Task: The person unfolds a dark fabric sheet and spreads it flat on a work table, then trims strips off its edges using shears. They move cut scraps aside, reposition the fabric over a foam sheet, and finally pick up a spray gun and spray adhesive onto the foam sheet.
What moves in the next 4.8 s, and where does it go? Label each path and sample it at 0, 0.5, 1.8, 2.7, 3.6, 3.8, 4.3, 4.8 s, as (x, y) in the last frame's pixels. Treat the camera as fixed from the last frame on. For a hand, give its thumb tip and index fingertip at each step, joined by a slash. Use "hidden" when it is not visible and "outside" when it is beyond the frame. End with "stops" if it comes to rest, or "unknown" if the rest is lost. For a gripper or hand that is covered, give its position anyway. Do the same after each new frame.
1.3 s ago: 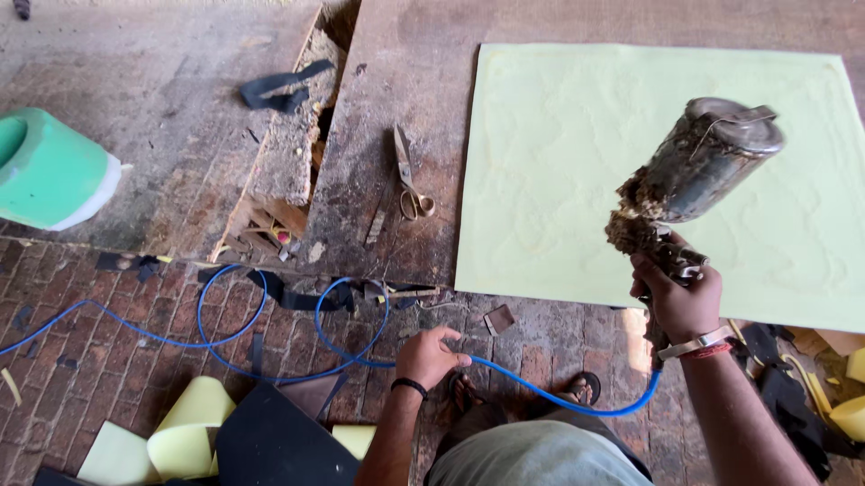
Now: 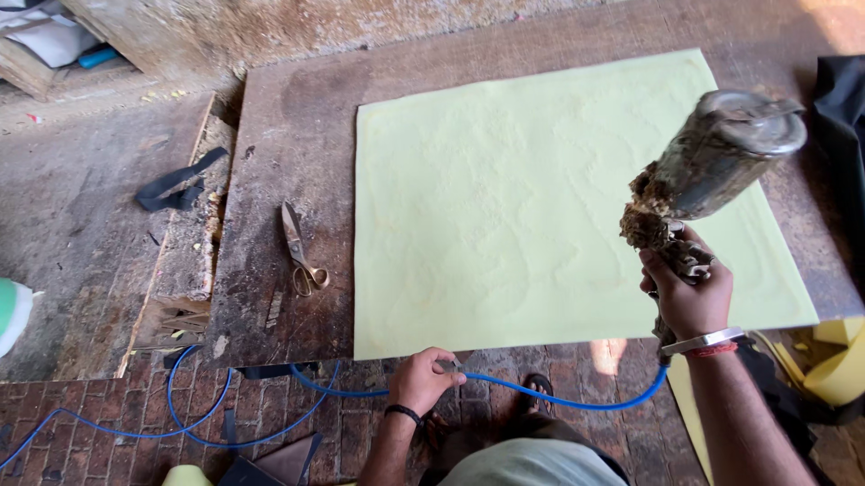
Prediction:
metal spray gun: (683, 196) (767, 202) (822, 295) (271, 232) (227, 223) (228, 223) (212, 217) (212, 217)
blue air hose: (480, 378) (520, 379) (517, 417) (174, 425) (141, 402) (148, 394) outside outside
left hand: (466, 382)/(451, 361) (504, 380)/(489, 359) (511, 399)/(502, 378) (258, 318)/(255, 308) (243, 290)/(234, 285) (248, 296)/(229, 288) (324, 312)/(306, 293) (535, 320)/(562, 314)
right hand: (645, 256)/(661, 228) (711, 257)/(727, 231) (754, 330)/(763, 311) (363, 306)/(362, 288) (382, 290)/(386, 281) (411, 288)/(418, 275) (703, 433)/(671, 381) outside

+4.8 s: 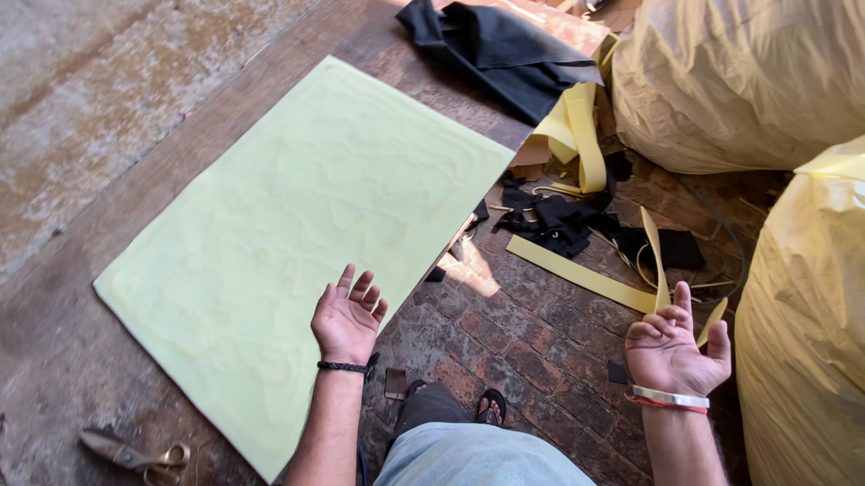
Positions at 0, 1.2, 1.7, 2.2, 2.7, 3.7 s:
dark fabric sheet: (500, 57) (500, 57) (478, 52) (493, 59) (525, 83) (561, 245)
left hand: (330, 284)/(352, 266) (484, 140)/(487, 139) (488, 122)/(474, 125) (495, 142)/(494, 135) (524, 169)/(507, 160) (533, 321)/(530, 341)
right hand: (720, 320)/(681, 285) (595, 136)/(581, 141) (507, 107)/(499, 102) (504, 91)/(485, 53) (529, 58)/(520, 64) (566, 264)/(542, 269)

